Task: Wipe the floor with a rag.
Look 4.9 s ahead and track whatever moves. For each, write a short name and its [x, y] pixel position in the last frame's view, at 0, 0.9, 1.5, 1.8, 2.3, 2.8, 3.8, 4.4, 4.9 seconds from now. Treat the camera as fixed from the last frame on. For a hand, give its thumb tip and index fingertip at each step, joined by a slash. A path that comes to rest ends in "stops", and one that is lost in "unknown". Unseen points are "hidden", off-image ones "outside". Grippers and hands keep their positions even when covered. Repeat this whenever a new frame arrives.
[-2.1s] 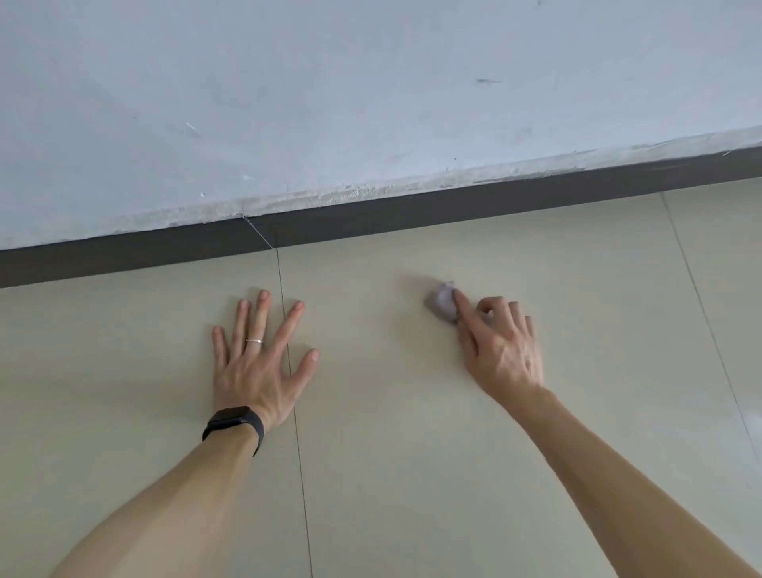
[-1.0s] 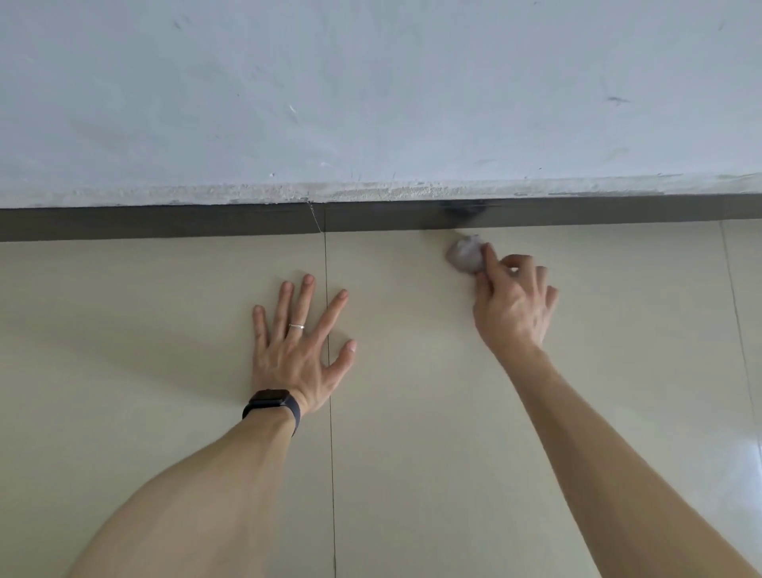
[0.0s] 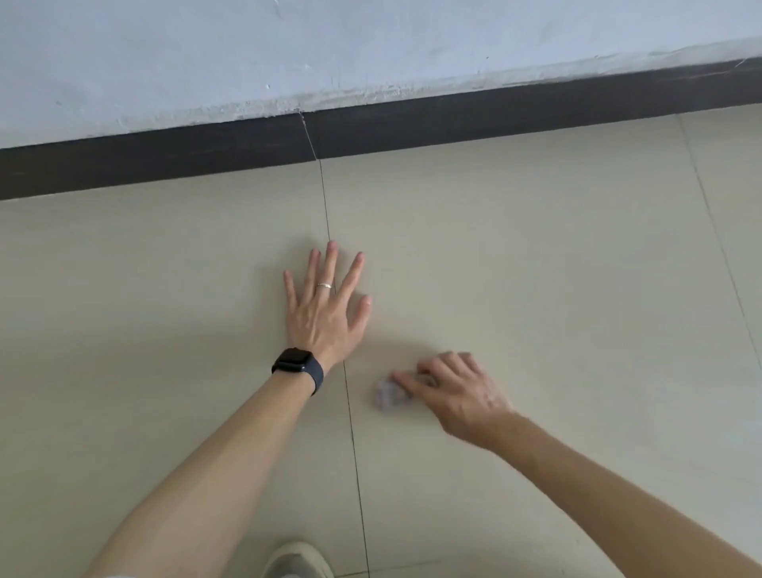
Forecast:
small gray rag: [392, 392] [385, 550] [346, 507] [324, 462] [331, 435] [311, 387] [416, 151] [276, 196] [288, 229]
left hand: [362, 298]/[356, 257] [373, 343]/[369, 304] [308, 387]/[307, 346] [304, 389]/[305, 349] [278, 350]/[272, 310] [235, 279]/[217, 243] stops
right hand: [434, 388]/[400, 367] [434, 554]/[392, 518] [388, 493]/[348, 478] [368, 465]/[333, 437] [369, 422]/[332, 410] [344, 369]/[305, 358] [408, 169]/[424, 163] [296, 201]/[282, 182] [311, 225]/[294, 208]

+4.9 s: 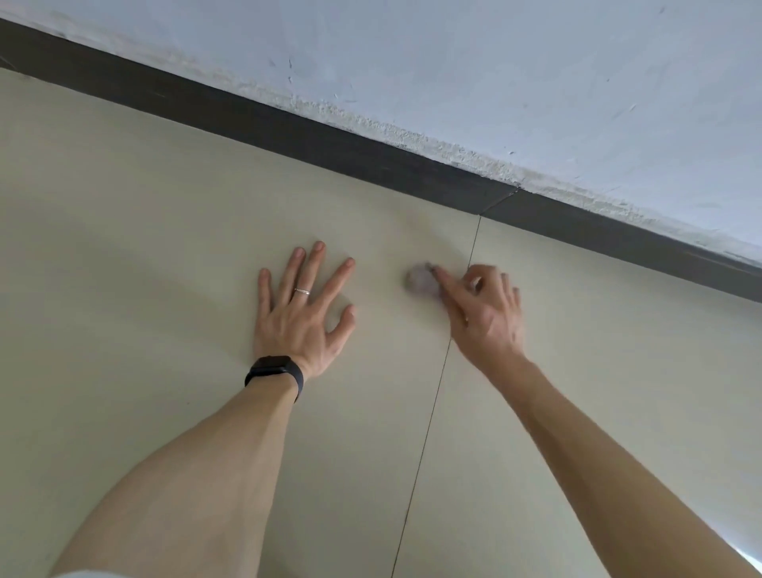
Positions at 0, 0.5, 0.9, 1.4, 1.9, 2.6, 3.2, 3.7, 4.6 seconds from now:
small gray rag: [423, 281] [373, 421] [357, 480] [368, 499] [384, 459] [331, 454] [351, 461] [344, 404] [213, 365]
left hand: [345, 308]/[344, 260] [343, 310]/[342, 263] [344, 306]/[344, 261] [347, 394]/[339, 340] [319, 507]/[322, 423] [272, 492]/[322, 422] [278, 473]/[304, 431] [177, 445]/[207, 392] [161, 319]/[161, 269]
right hand: [450, 290]/[441, 264] [414, 416]/[383, 393] [392, 491]/[373, 458] [395, 515]/[384, 483] [412, 482]/[398, 446] [357, 486]/[342, 454] [360, 493]/[362, 460] [355, 433]/[366, 397] [252, 375]/[232, 341]

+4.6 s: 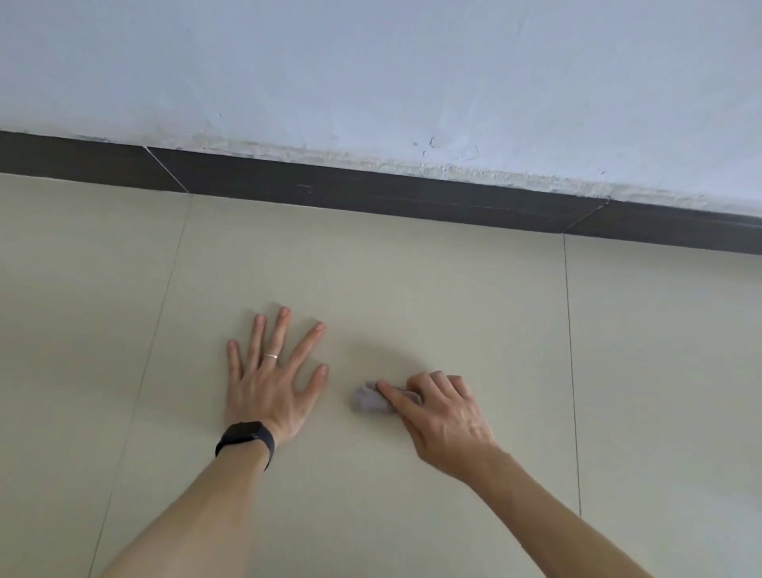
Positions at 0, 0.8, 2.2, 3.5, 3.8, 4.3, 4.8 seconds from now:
small gray rag: [373, 399] [545, 238] outside [345, 398] [255, 519] [226, 440] [407, 222]
left hand: [319, 366]/[313, 323] [319, 367]/[315, 320] [317, 366]/[315, 329] [204, 459]/[196, 409] [214, 366]/[203, 320] [210, 362]/[205, 316] [208, 360]/[204, 313]
right hand: [407, 403]/[387, 374] [557, 253]/[565, 236] outside/[318, 573] [360, 425]/[361, 388] [291, 510]/[259, 490] [262, 447]/[239, 415] [419, 232]/[427, 224]

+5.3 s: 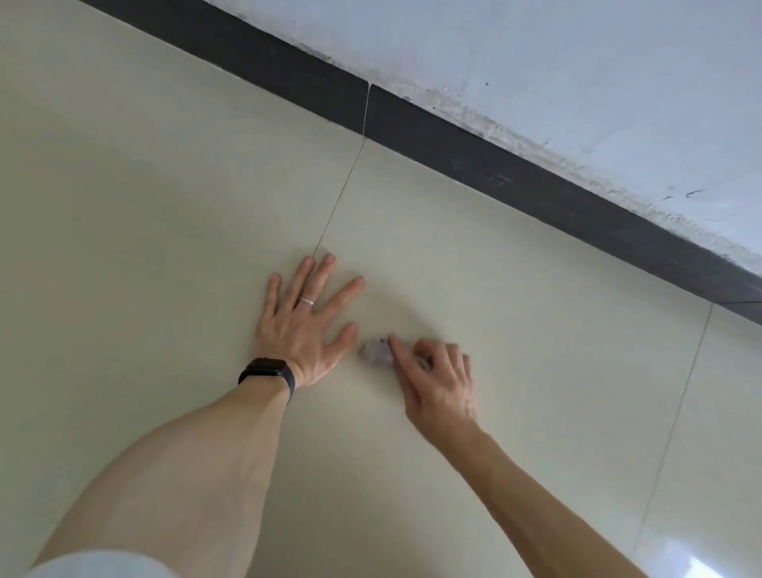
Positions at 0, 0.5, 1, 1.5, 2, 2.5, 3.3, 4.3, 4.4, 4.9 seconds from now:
small gray rag: [380, 353] [422, 277] [353, 358] outside [252, 560] [276, 404] [329, 269] [352, 173] [402, 168] [339, 189]
left hand: [349, 324]/[354, 276] [347, 316]/[356, 276] [339, 324]/[342, 279] [253, 488]/[233, 422] [176, 516]/[232, 421] [190, 381]/[214, 337] [243, 213]/[239, 164] stops
right hand: [405, 364]/[399, 335] [436, 297]/[441, 268] [376, 369]/[367, 342] [309, 564]/[278, 543] [308, 562]/[285, 546] [301, 421]/[292, 390] [356, 284]/[348, 252] [369, 195]/[369, 170] [420, 185]/[417, 165] [364, 209]/[353, 182]

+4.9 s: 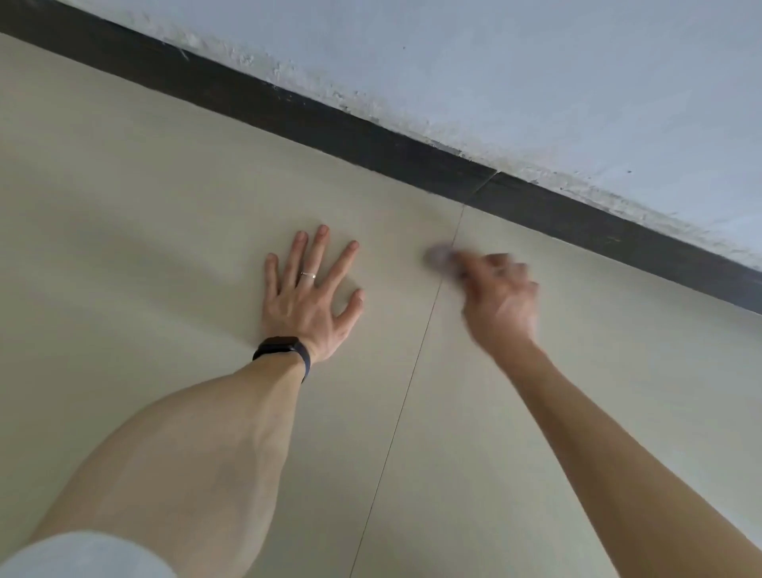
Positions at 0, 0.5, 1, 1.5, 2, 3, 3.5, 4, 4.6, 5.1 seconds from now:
small gray rag: [443, 260] [375, 448] [326, 572] [273, 573] [214, 565] outside [226, 495] [350, 339] [312, 227] [223, 409]
left hand: [354, 292]/[347, 242] [355, 292]/[347, 246] [289, 478]/[282, 428] [198, 544]/[196, 485] [134, 529]/[123, 479] [47, 489]/[48, 447] [178, 333]/[159, 287] [176, 332]/[160, 283] [183, 330]/[164, 279] [184, 329]/[163, 279]
right hand: [472, 278]/[458, 252] [412, 442]/[384, 427] [350, 550]/[322, 546] [304, 544]/[268, 546] [247, 542]/[211, 539] outside [271, 510]/[239, 477] [355, 366]/[368, 317] [323, 247]/[329, 209] [257, 412]/[224, 386]

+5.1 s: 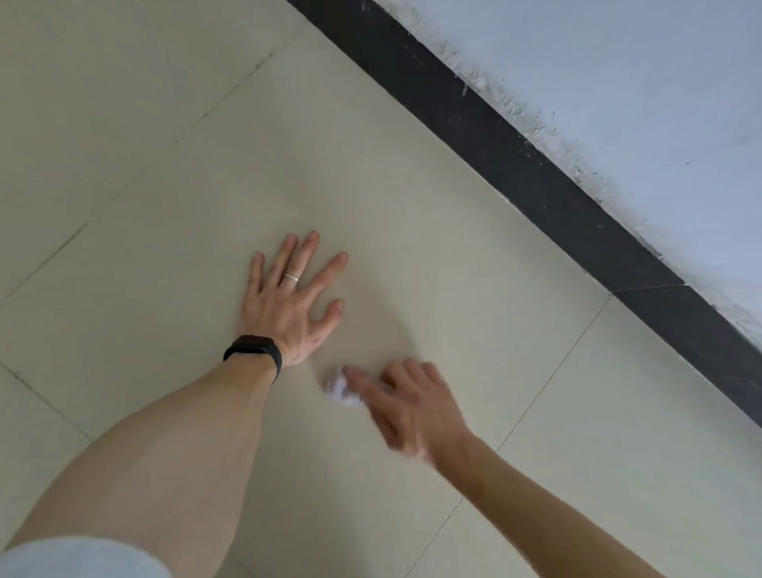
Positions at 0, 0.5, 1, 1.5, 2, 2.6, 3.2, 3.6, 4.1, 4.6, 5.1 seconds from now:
small gray rag: [344, 386] [402, 364] [451, 332] [434, 379] [266, 494] [234, 424] [165, 287] [68, 325] [88, 328] [264, 262] [467, 274]
left hand: [336, 301]/[339, 252] [338, 300]/[339, 253] [317, 375]/[359, 310] [316, 378]/[356, 310] [338, 350]/[352, 316] [336, 347]/[363, 329] [114, 256]/[132, 202] [113, 252]/[128, 196] [111, 243]/[137, 200] [253, 151]/[267, 109] [272, 151]/[282, 107]
right hand: [371, 402]/[353, 366] [420, 391]/[419, 347] [455, 362]/[471, 326] [453, 392]/[447, 352] [290, 517]/[281, 475] [253, 452]/[261, 412] [192, 306]/[185, 268] [95, 339]/[80, 304] [118, 343]/[112, 308] [268, 295]/[284, 258] [439, 287]/[478, 280]

